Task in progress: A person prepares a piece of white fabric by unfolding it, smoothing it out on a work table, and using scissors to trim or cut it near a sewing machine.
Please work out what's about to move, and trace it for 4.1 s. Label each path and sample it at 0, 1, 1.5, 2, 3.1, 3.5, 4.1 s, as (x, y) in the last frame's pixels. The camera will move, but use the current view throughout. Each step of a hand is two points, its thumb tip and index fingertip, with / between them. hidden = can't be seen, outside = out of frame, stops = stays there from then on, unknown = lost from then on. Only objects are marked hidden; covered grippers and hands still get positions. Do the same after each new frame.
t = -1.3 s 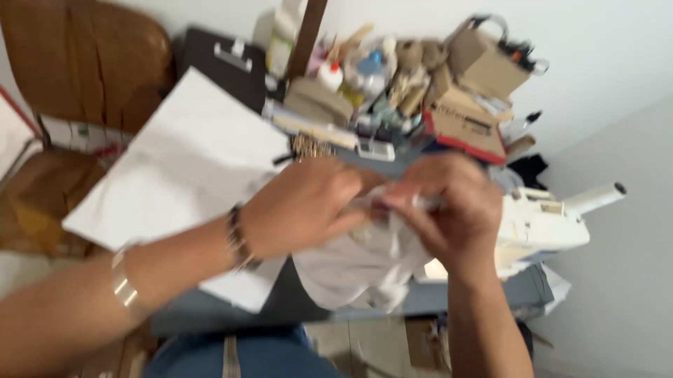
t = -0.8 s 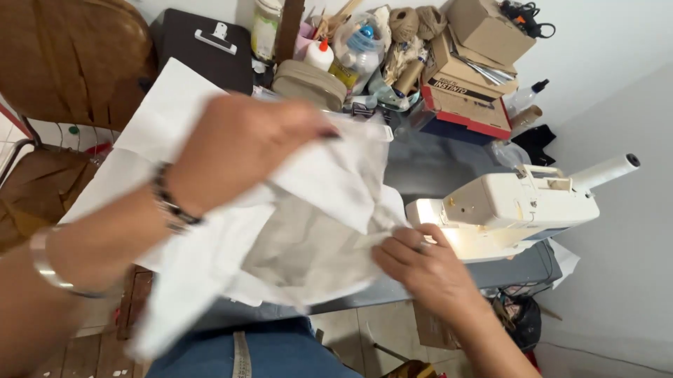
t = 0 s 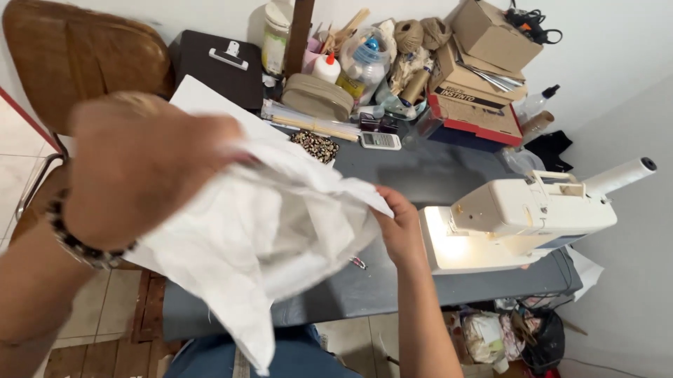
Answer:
white fabric piece: (263, 226) (297, 247) (305, 272) (304, 255) (281, 254) (248, 253) (287, 259)
left hand: (261, 161)/(223, 159) (261, 208)/(268, 223) (270, 211)/(277, 233) (268, 214)/(242, 253) (235, 253)/(250, 246) (129, 158)/(119, 154) (288, 253)/(293, 251)
right hand: (373, 209)/(367, 197) (344, 230)/(335, 225) (358, 250)/(359, 233) (343, 265)/(337, 225) (361, 226)/(361, 216) (328, 252)/(326, 246) (360, 225)/(362, 212)

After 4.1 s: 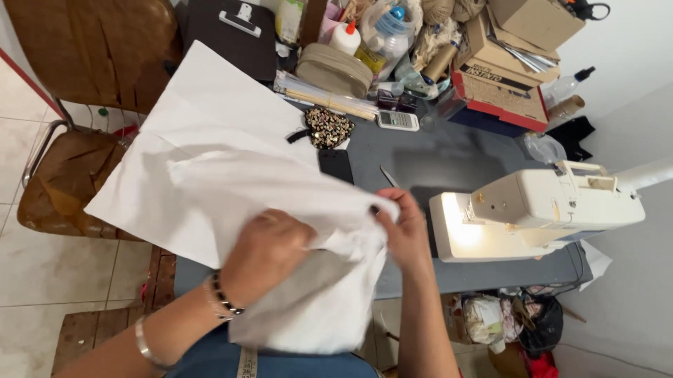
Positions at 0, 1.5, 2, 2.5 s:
white fabric piece: (303, 242) (244, 160) (317, 209) (278, 189)
left hand: (305, 237)/(310, 234) (15, 8)/(28, 55) (56, 92)/(45, 83) unknown
right hand: (379, 208)/(381, 195) (509, 228)/(505, 211) (573, 236)/(583, 231) (629, 200)/(627, 177)

